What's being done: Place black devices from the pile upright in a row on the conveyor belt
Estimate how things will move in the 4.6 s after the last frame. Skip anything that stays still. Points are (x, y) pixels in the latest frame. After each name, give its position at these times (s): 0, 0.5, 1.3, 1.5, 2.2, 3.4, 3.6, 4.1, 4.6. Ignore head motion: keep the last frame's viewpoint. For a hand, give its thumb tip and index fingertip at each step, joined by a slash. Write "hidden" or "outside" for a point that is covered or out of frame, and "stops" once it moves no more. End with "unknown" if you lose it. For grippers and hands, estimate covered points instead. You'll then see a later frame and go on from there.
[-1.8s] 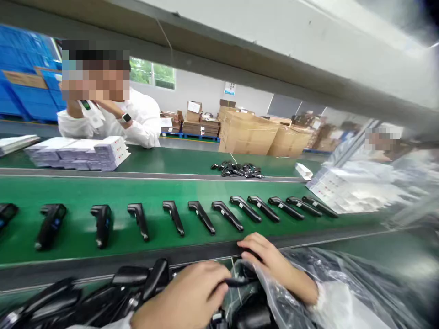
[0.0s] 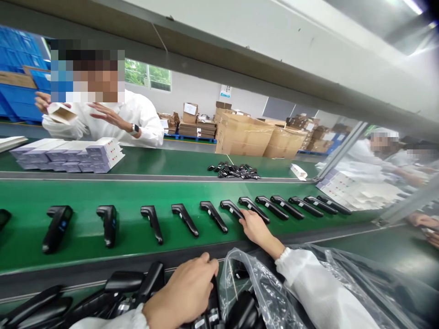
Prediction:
black plastic cover: (213, 277) (220, 226) (246, 216) hidden hidden hidden hidden hidden hidden
black plastic cover: hidden hidden (203, 236) (213, 239) (246, 220) hidden hidden hidden hidden
black plastic cover: hidden hidden (207, 246) (212, 255) (215, 248) (242, 221) hidden hidden hidden
black plastic cover: hidden hidden hidden hidden hidden hidden (196, 264) (216, 224) (232, 215)
left hand: (205, 279)/(215, 276) (220, 239)/(220, 239) (207, 234)/(206, 241) (219, 232)/(215, 242) (221, 254)/(214, 241) (188, 302)/(197, 295) (203, 267)/(200, 265) (206, 229)/(205, 230) (159, 274)/(164, 251)
right hand: (244, 218)/(240, 209) (226, 227)/(221, 222) (248, 219)/(245, 209) (242, 223)/(237, 207) (245, 221)/(239, 216) (241, 222)/(237, 211) (242, 219)/(240, 209) (222, 220)/(223, 220) (234, 220)/(230, 210)

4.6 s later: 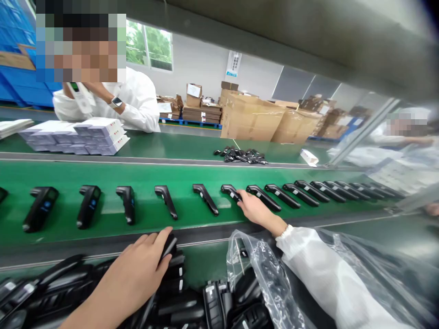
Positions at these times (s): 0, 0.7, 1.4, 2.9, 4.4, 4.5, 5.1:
black plastic cover: (168, 248) (225, 208) hidden hidden hidden hidden hidden
black plastic cover: hidden hidden hidden hidden hidden (197, 230) (225, 217)
left hand: (168, 250)/(172, 230) (199, 251)/(202, 227) (190, 233)/(190, 230) (167, 256)/(177, 248) unknown
right hand: (240, 203)/(237, 193) (224, 215)/(221, 210) (208, 222)/(199, 217) (180, 268)/(186, 251) (292, 194)/(293, 192) (292, 193)/(293, 194) (229, 214)/(226, 209)

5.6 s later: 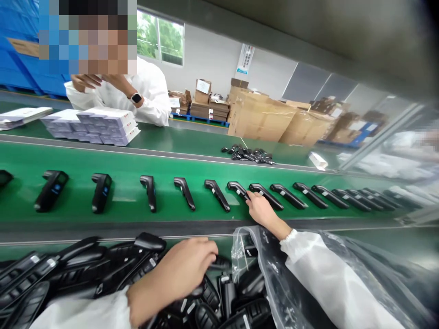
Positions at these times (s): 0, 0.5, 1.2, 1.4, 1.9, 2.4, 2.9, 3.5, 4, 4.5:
black plastic cover: (219, 262) (226, 223) (245, 198) hidden hidden hidden hidden hidden hidden hidden
black plastic cover: hidden hidden (227, 289) (228, 265) (236, 202) (238, 196) hidden hidden hidden hidden
black plastic cover: hidden hidden hidden hidden (211, 224) (209, 221) (230, 202) hidden hidden hidden
black plastic cover: hidden hidden hidden hidden hidden hidden hidden (200, 250) (196, 244) (224, 205)
left hand: (212, 256)/(216, 263) (218, 217)/(221, 218) (226, 281)/(225, 280) (225, 253)/(222, 253) (207, 223)/(208, 217) (208, 222)/(209, 220) (190, 274)/(193, 269) (192, 266)/(193, 266) (182, 262)/(187, 260) (182, 263)/(185, 253)
right hand: (250, 201)/(247, 192) (237, 217)/(232, 199) (245, 202)/(246, 191) (237, 212)/(233, 203) (235, 205)/(235, 202) (236, 200)/(235, 194) (227, 206)/(226, 200) (200, 248)/(194, 241) (199, 256)/(199, 250) (224, 208)/(221, 198)

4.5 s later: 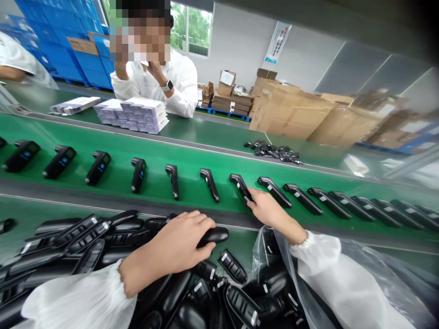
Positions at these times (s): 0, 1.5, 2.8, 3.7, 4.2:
black plastic cover: hidden hidden (196, 203) (185, 195) hidden
black plastic cover: hidden hidden (171, 227) (156, 223) (150, 201)
left hand: (211, 243)/(213, 234) (198, 216)/(192, 225) (175, 218)/(176, 214) (152, 221)/(158, 214) (151, 210)/(154, 206)
right hand: (249, 200)/(246, 190) (199, 228)/(196, 214) (193, 202)/(191, 196) (182, 198)/(182, 195) (191, 188)/(195, 181)

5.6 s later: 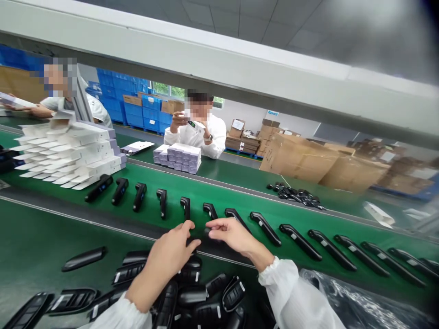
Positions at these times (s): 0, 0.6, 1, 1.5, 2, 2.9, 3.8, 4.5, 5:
black plastic cover: hidden (179, 242) (193, 236) (218, 228) hidden hidden hidden hidden hidden
black plastic cover: hidden hidden hidden (192, 252) (198, 237) (216, 218) hidden hidden hidden
black plastic cover: hidden hidden hidden hidden hidden (186, 245) (212, 221) hidden hidden
black plastic cover: hidden hidden hidden hidden hidden hidden (189, 254) (234, 225) (244, 227)
left hand: (192, 243)/(194, 233) (179, 233)/(183, 233) (191, 232)/(192, 231) (186, 255)/(191, 251) (187, 241)/(193, 231) (186, 243)/(189, 238) (190, 257)/(182, 246) (186, 253)/(193, 246) (187, 249)/(197, 244)
right hand: (210, 232)/(206, 225) (225, 221)/(227, 212) (195, 239)/(190, 229) (218, 232)/(216, 219) (195, 239)/(190, 231) (213, 220)/(214, 211) (213, 226)/(215, 214) (238, 227)/(233, 218) (245, 232)/(243, 219)

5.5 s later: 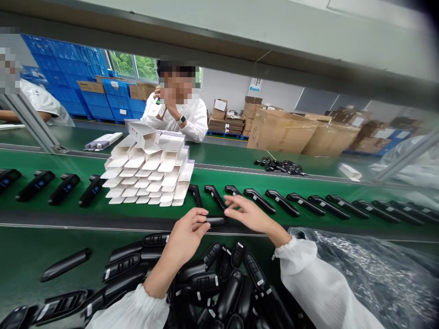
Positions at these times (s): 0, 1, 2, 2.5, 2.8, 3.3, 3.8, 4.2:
black plastic cover: (214, 221) (216, 223) (237, 202) hidden hidden hidden hidden hidden
black plastic cover: (66, 265) (66, 265) (66, 265) (41, 278) (72, 279) hidden hidden hidden
black plastic cover: hidden hidden hidden hidden (135, 254) (144, 218) (141, 208) (149, 204)
black plastic cover: hidden hidden hidden hidden hidden (105, 251) (90, 247) (80, 246)
left hand: (209, 224)/(207, 216) (215, 227)/(211, 233) (186, 218)/(181, 220) (38, 278)/(38, 267) (83, 267)/(95, 260) (107, 256)/(115, 243) (93, 254)/(99, 245) (81, 251)/(89, 242)
right hand: (229, 209)/(229, 195) (217, 226)/(207, 214) (242, 206)/(240, 196) (196, 242)/(186, 235) (141, 263)/(132, 247) (145, 226)/(135, 216) (139, 212)/(138, 204) (151, 210)/(155, 195)

